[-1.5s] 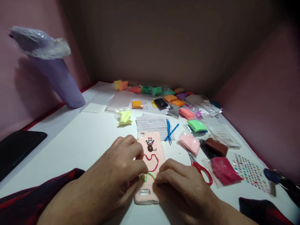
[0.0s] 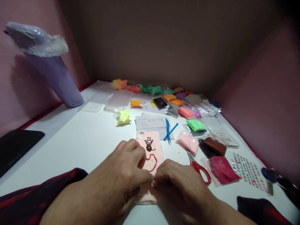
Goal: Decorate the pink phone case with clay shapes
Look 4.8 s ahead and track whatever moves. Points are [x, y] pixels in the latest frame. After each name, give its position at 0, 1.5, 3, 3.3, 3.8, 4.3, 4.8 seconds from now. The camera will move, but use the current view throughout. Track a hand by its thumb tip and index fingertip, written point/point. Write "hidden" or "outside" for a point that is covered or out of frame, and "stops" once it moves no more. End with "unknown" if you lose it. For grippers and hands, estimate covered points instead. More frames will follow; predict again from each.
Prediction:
left hand: [150, 180]/[155, 185] [148, 182]/[144, 194] [152, 184]/[153, 192] [150, 183]/[149, 195] [150, 183]/[149, 195] [154, 185]/[148, 198] [153, 187]/[146, 201]
right hand: [158, 184]/[157, 190] [166, 187]/[161, 195] [164, 193]/[158, 198] [163, 192]/[157, 196] [161, 190]/[157, 191] [162, 192]/[156, 190] [171, 188]/[163, 188]

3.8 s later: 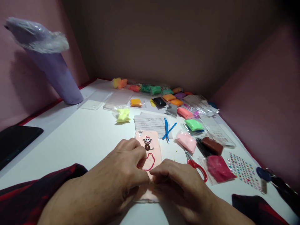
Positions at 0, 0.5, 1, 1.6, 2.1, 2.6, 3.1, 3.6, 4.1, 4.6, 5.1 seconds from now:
thin green clay strand: [152, 181] [153, 180] [154, 179] [154, 180] [152, 176] [149, 173] [159, 173] stops
left hand: [147, 179]/[145, 191] [151, 181]/[144, 194] [149, 183]/[143, 196] [152, 176]/[150, 189] [157, 190]/[155, 198] [154, 186]/[150, 196] [153, 183]/[152, 195] [155, 184]/[152, 197] [155, 182]/[155, 189] [156, 179]/[154, 187] [156, 179]/[154, 188]
right hand: [157, 186]/[154, 186] [158, 188]/[152, 186] [167, 185]/[159, 184] [172, 179]/[162, 179] [172, 182]/[160, 178] [162, 178]/[155, 175] [172, 175]/[161, 171] [181, 171]/[171, 175] [174, 176]/[169, 183] [180, 185]/[167, 187] [176, 177]/[164, 178]

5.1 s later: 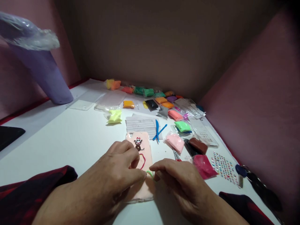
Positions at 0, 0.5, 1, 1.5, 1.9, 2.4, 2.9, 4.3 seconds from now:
thin green clay strand: [149, 173] [149, 173] [149, 173] [150, 174] [151, 174] [149, 174] [148, 174] [139, 182]
left hand: [143, 179]/[141, 188] [139, 177]/[134, 193] [139, 181]/[137, 196] [139, 184]/[137, 199] [138, 183]/[138, 198] [139, 183]/[137, 197] [137, 179]/[135, 194] [124, 144]/[133, 135]
right hand: [162, 176]/[151, 177] [163, 172]/[152, 168] [163, 168]/[155, 169] [162, 202]/[173, 198] [169, 191]/[171, 201] [160, 196]/[157, 199] [167, 197]/[153, 201] [160, 208]/[139, 207]

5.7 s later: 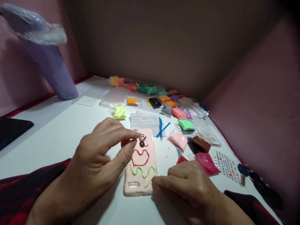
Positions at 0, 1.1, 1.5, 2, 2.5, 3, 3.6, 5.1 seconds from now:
straight blue sculpting tool: [164, 129] [164, 129] [164, 129] [164, 129] [164, 129] [164, 129] [161, 119] [132, 161]
left hand: [133, 142]/[143, 139] [136, 142]/[143, 141] [131, 144]/[127, 152] [127, 152]/[129, 160] [132, 151]/[128, 160] [128, 148]/[129, 155] [131, 145]/[130, 154] [125, 155]/[126, 165]
right hand: [168, 186]/[155, 189] [152, 206]/[151, 195] [151, 204]/[149, 189] unknown

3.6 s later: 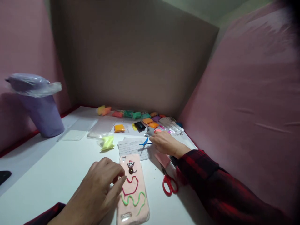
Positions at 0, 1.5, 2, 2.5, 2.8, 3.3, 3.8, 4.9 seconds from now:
straight blue sculpting tool: [147, 144] [125, 190] [111, 188] stops
left hand: [123, 175]/[122, 184] [118, 187]/[119, 197] [107, 182]/[105, 192] [110, 183]/[107, 192] [109, 185]/[106, 193] [110, 183]/[106, 192] stops
right hand: [156, 144]/[154, 147] [151, 181]/[149, 187] [145, 209]/[150, 219] outside outside stops

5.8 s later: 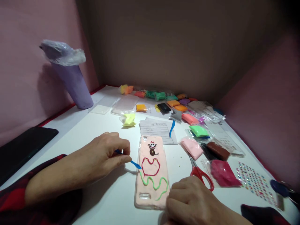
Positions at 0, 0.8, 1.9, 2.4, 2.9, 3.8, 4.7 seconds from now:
straight blue sculpting tool: [130, 160] [129, 163] [130, 156] [129, 133] [129, 133] [106, 144] [106, 144]
left hand: [131, 156]/[124, 164] [131, 158]/[125, 165] [129, 152]/[124, 158] [121, 133]/[122, 139] [127, 133]/[124, 137] [141, 133]/[148, 139] [144, 127]/[145, 140]
right hand: [160, 214]/[174, 224] [160, 216]/[176, 223] [161, 215]/[174, 223] [160, 212]/[173, 217] [206, 174]/[203, 186] [200, 142]/[200, 146] [185, 145]/[194, 151]

